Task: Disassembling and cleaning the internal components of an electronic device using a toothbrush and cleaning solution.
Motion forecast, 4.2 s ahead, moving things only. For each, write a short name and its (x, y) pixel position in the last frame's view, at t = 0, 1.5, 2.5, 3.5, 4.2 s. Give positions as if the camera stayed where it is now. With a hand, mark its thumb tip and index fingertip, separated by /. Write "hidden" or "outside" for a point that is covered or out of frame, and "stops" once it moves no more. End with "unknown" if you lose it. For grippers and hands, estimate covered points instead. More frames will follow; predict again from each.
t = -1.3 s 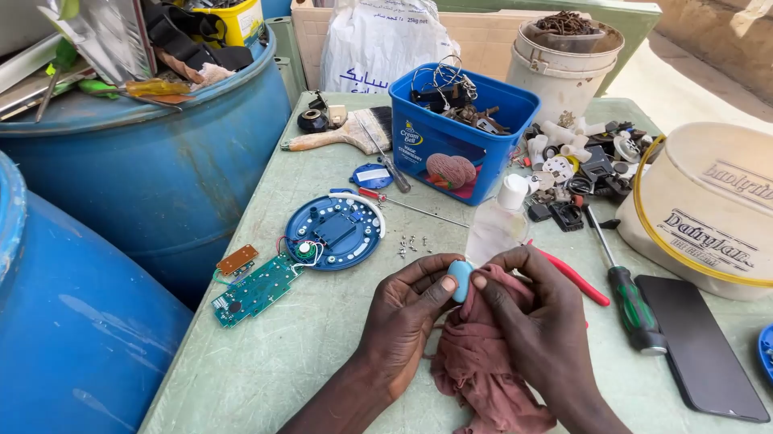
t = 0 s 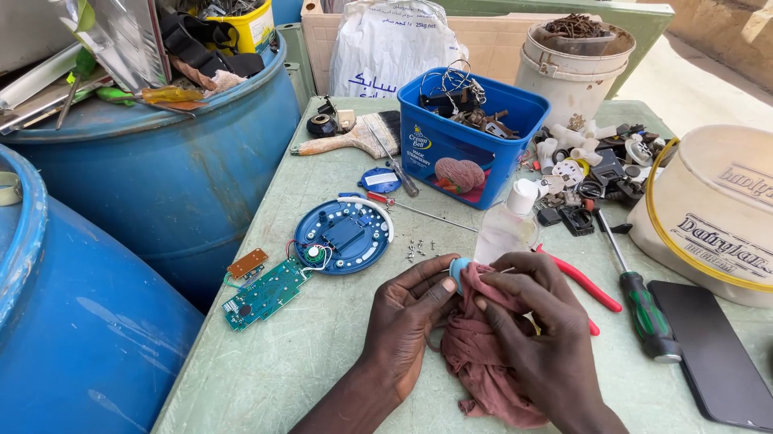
small light blue oval plastic button: (458, 274) (477, 284) (459, 300) (469, 291) (467, 284)
maroon cleaning cloth: (483, 350) (493, 355) (486, 381) (503, 356) (494, 361)
left hand: (456, 284)/(458, 256) (485, 309)/(484, 264) (470, 301)/(480, 278) (477, 299)/(484, 274) (471, 288)/(474, 268)
right hand: (482, 301)/(477, 275) (492, 279)/(488, 272) (476, 301)/(469, 295) (506, 281)/(494, 286) (483, 297)/(484, 296)

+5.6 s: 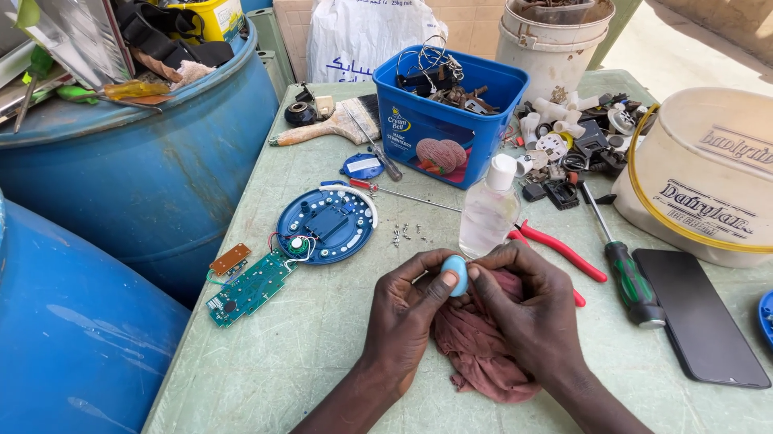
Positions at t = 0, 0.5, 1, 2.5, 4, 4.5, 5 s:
small light blue oval plastic button: (454, 274) (441, 266) (444, 264) (455, 278) (442, 264) (419, 251) (417, 246)
maroon cleaning cloth: (481, 344) (469, 344) (475, 341) (482, 340) (549, 390) (529, 362) (529, 362)
left hand: (458, 275)/(465, 259) (442, 267)/(445, 252) (441, 267)/(442, 252) (469, 292)/(468, 270) (451, 277)/(451, 257) (430, 262)/(426, 242) (426, 253)/(425, 242)
right hand: (471, 271)/(474, 272) (452, 286)/(457, 291) (462, 277)/(462, 277) (471, 274)/(469, 275) (511, 360)/(496, 369) (486, 306)/(477, 308) (497, 245)/(517, 193)

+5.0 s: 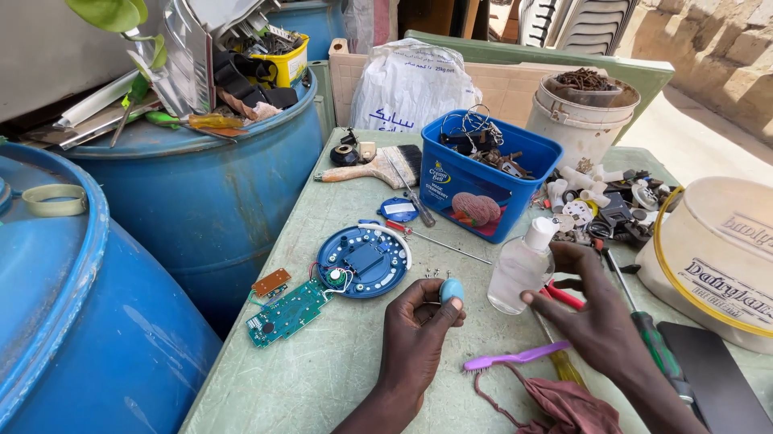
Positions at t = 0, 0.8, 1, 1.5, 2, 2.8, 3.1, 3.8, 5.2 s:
small light blue oval plastic button: (452, 291) (450, 298) (453, 297) (456, 299) (458, 302) (461, 300) (465, 303) (486, 320) (489, 324)
maroon cleaning cloth: (568, 410) (568, 410) (568, 410) (568, 410) (568, 410) (568, 410) (568, 410) (534, 399) (504, 409)
clear bottle with white cap: (522, 268) (526, 304) (527, 303) (527, 301) (532, 299) (521, 268) stops
left hand: (461, 298)/(459, 287) (456, 304)/(449, 283) (460, 307)/(453, 285) (469, 314)/(459, 288) (471, 315)/(462, 289) (472, 318)/(459, 282) (474, 317)/(463, 283) (498, 339)/(492, 302) (498, 359)/(503, 311)
right hand: (526, 298)/(547, 252) (533, 321)/(517, 280) (538, 319)/(526, 271) (537, 316)/(519, 271) (549, 313)/(537, 263) (509, 289)/(508, 258) (551, 292)/(563, 253) (527, 333)/(525, 333) (493, 351)/(484, 339)

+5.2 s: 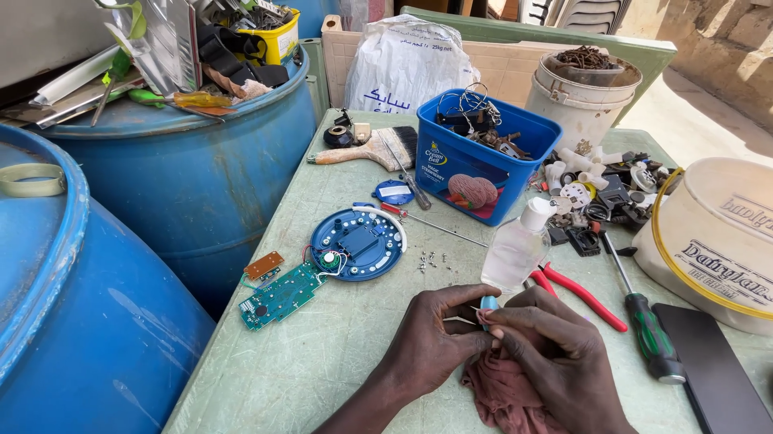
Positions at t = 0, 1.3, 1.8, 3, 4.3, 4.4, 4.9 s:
small light blue oval plastic button: (489, 305) (500, 316) (507, 314) (496, 313) (489, 293) (496, 302) (503, 318)
maroon cleaning cloth: (505, 388) (534, 392) (544, 393) (533, 396) (515, 388) (519, 390) (524, 399)
left hand: (497, 339)/(503, 292) (504, 327)/(517, 315) (509, 323)/(527, 316) (503, 326)/(509, 304) (499, 309)/(505, 295) (510, 320)/(514, 297) (514, 333)/(525, 310)
right hand: (492, 331)/(484, 320) (524, 312)/(514, 308) (535, 315)/(521, 308) (519, 317)/(509, 308) (507, 306)/(505, 301) (514, 300)/(510, 297) (517, 301)/(501, 296)

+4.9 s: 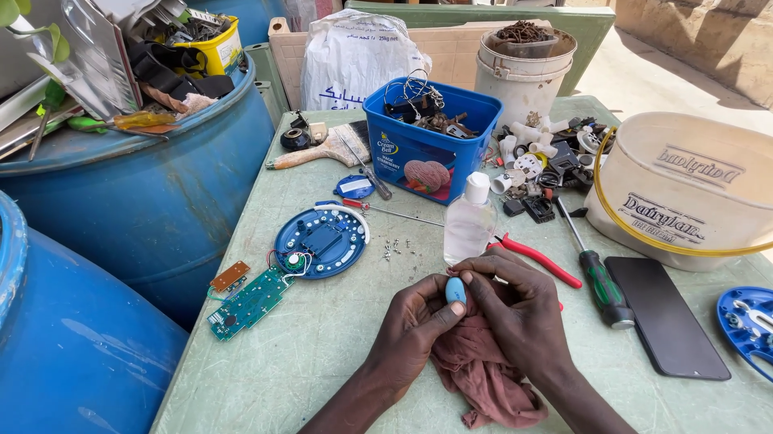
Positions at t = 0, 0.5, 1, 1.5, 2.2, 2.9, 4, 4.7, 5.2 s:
small light blue oval plastic button: (455, 292) (436, 269) (449, 286) (459, 302) (441, 266) (444, 273) (448, 273) (441, 267) (451, 271)
left hand: (467, 304)/(477, 282) (443, 282)/(446, 278) (458, 300)/(464, 287) (469, 317)/(475, 308) (432, 269)/(451, 270) (445, 280)/(453, 277) (451, 284)/(447, 256) (440, 277)/(438, 254) (450, 287)/(454, 257)
right hand: (465, 274)/(451, 272) (470, 290)/(462, 285) (467, 285)/(457, 274) (468, 284)/(456, 285) (459, 293)/(453, 288) (455, 293)/(451, 287) (478, 278)/(473, 268) (467, 284)/(466, 272) (455, 291)/(450, 281)

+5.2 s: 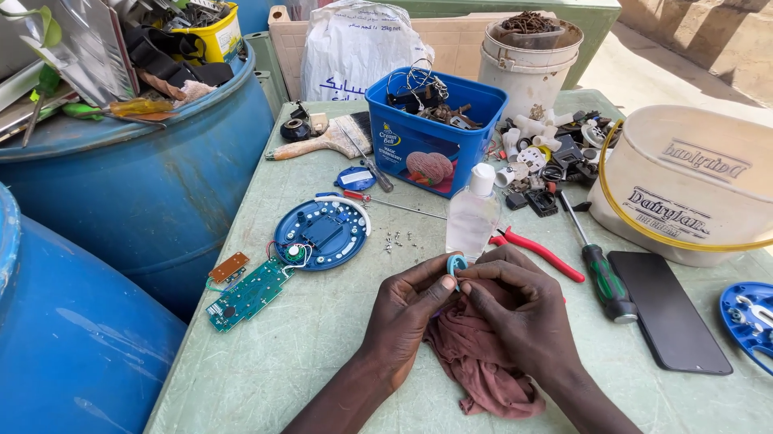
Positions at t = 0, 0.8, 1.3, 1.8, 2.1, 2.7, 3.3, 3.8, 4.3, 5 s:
small light blue oval plastic button: (457, 265) (440, 260) (445, 267) (445, 264) (448, 267) (452, 273) (447, 271) (436, 267) (441, 269) (447, 272)
maroon cleaning cloth: (477, 356) (473, 365) (470, 364) (491, 342) (474, 344) (472, 364) (469, 362) (464, 358) (462, 357) (485, 345)
left hand: (455, 281)/(459, 251) (441, 272)/(441, 248) (445, 274)/(450, 257) (450, 279)/(450, 249) (455, 284)/(451, 252) (452, 291)/(459, 262) (445, 285)/(454, 259) (445, 278)/(446, 259) (450, 286)/(453, 261) (434, 271)/(456, 254)
right hand: (461, 285)/(456, 275) (454, 300)/(440, 259) (456, 295)/(441, 266) (491, 276)/(472, 256) (463, 290)/(455, 259) (450, 302)/(444, 280) (456, 302)/(449, 277) (458, 299)/(439, 267) (467, 294)/(442, 263) (494, 272)/(491, 262)

